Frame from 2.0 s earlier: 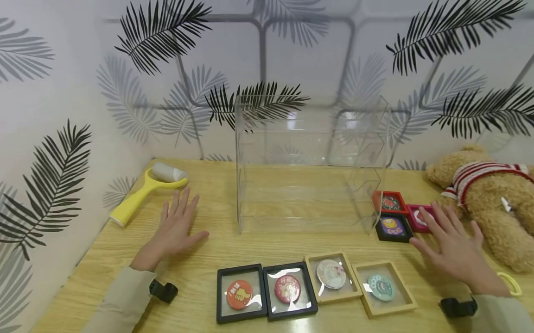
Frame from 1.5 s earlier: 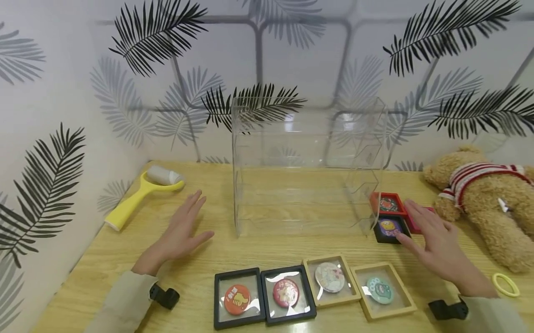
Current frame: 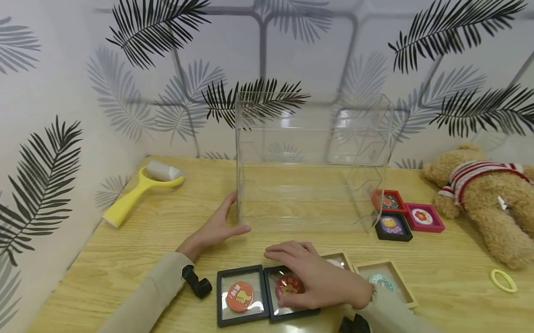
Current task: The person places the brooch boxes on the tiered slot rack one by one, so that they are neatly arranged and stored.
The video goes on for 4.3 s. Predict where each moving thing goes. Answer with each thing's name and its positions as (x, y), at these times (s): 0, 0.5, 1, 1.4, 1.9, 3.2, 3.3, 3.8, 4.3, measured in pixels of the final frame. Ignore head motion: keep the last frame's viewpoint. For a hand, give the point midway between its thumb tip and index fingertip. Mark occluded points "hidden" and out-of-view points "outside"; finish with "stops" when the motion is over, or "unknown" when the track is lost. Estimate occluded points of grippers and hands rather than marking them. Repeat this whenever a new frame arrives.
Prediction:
black frame box with orange brooch: (242, 295) (242, 295) (242, 296) (237, 294) (252, 252) (289, 117) (290, 106) (289, 87) (282, 99)
right hand: (271, 268) (257, 283) (253, 282) (251, 278) (264, 247) (306, 112) (307, 103) (305, 87) (297, 92)

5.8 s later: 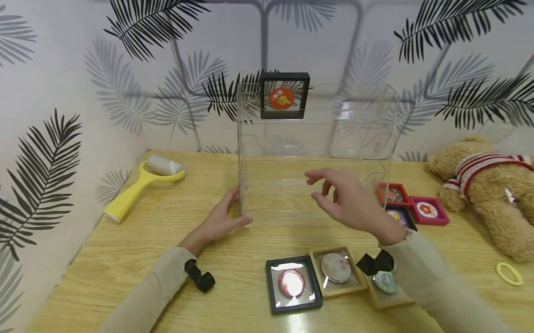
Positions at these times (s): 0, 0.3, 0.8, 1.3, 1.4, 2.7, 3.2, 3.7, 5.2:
black frame box with red star brooch: (294, 285) (294, 285) (294, 285) (292, 285) (293, 286) (288, 271) (305, 227) (323, 166) (347, 95)
right hand: (308, 184) (305, 214) (303, 266) (302, 276) (302, 275) (301, 241) (320, 203) (337, 148) (362, 83)

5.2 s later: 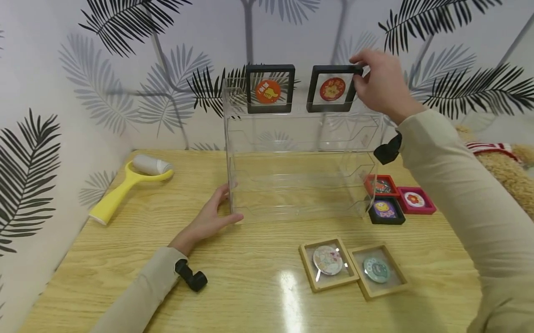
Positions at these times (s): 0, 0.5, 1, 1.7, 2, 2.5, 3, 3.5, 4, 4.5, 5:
tan frame box with white brooch: (328, 264) (328, 264) (328, 264) (328, 264) (328, 264) (328, 264) (328, 264) (320, 252) (313, 256) (319, 240) (290, 168)
right hand: (349, 76) (361, 89) (354, 134) (325, 207) (325, 225) (328, 247) (330, 253) (324, 241) (314, 231) (314, 209) (307, 157)

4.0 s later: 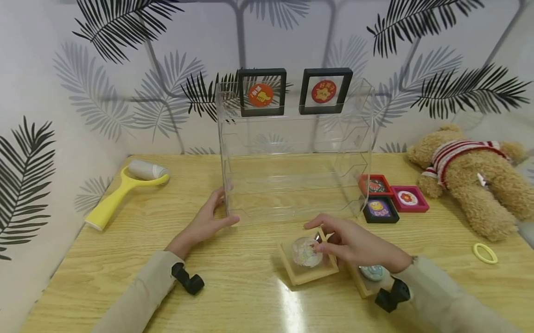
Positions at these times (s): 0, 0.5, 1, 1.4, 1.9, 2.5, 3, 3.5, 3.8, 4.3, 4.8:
tan frame box with white brooch: (308, 256) (314, 240) (284, 169) (274, 125) (267, 130) stops
right hand: (309, 231) (308, 210) (300, 158) (296, 120) (284, 124) (296, 132) (319, 175) (343, 222) (358, 238) (371, 256) (371, 257)

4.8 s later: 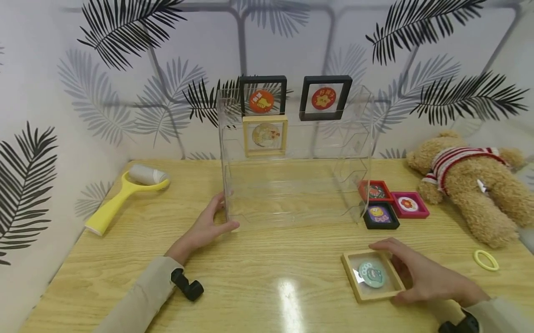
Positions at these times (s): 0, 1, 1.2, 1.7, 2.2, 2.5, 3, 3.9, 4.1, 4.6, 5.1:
tan frame box with teal brooch: (373, 275) (354, 257) (341, 252) (335, 171) (324, 129) (322, 123) (316, 136) stops
right hand: (372, 263) (359, 240) (353, 231) (349, 160) (338, 124) (337, 115) (332, 125) (376, 148) (375, 163) (378, 183) (376, 190)

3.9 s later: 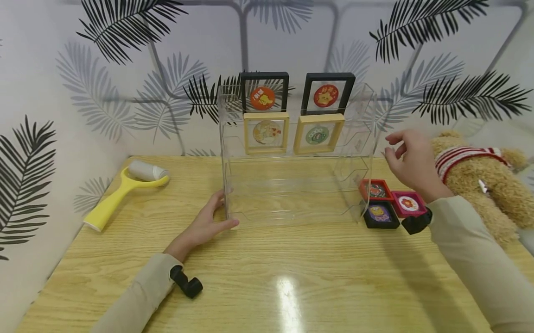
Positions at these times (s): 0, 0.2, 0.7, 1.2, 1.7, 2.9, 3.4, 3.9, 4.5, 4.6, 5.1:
small red brooch box: (375, 191) (375, 191) (375, 191) (377, 190) (379, 182) (370, 198) (314, 171) (276, 170) (268, 175) stops
right hand: (378, 147) (376, 162) (379, 182) (377, 189) (376, 182) (376, 187) (324, 161) (289, 165) (287, 171) (292, 173) (342, 177)

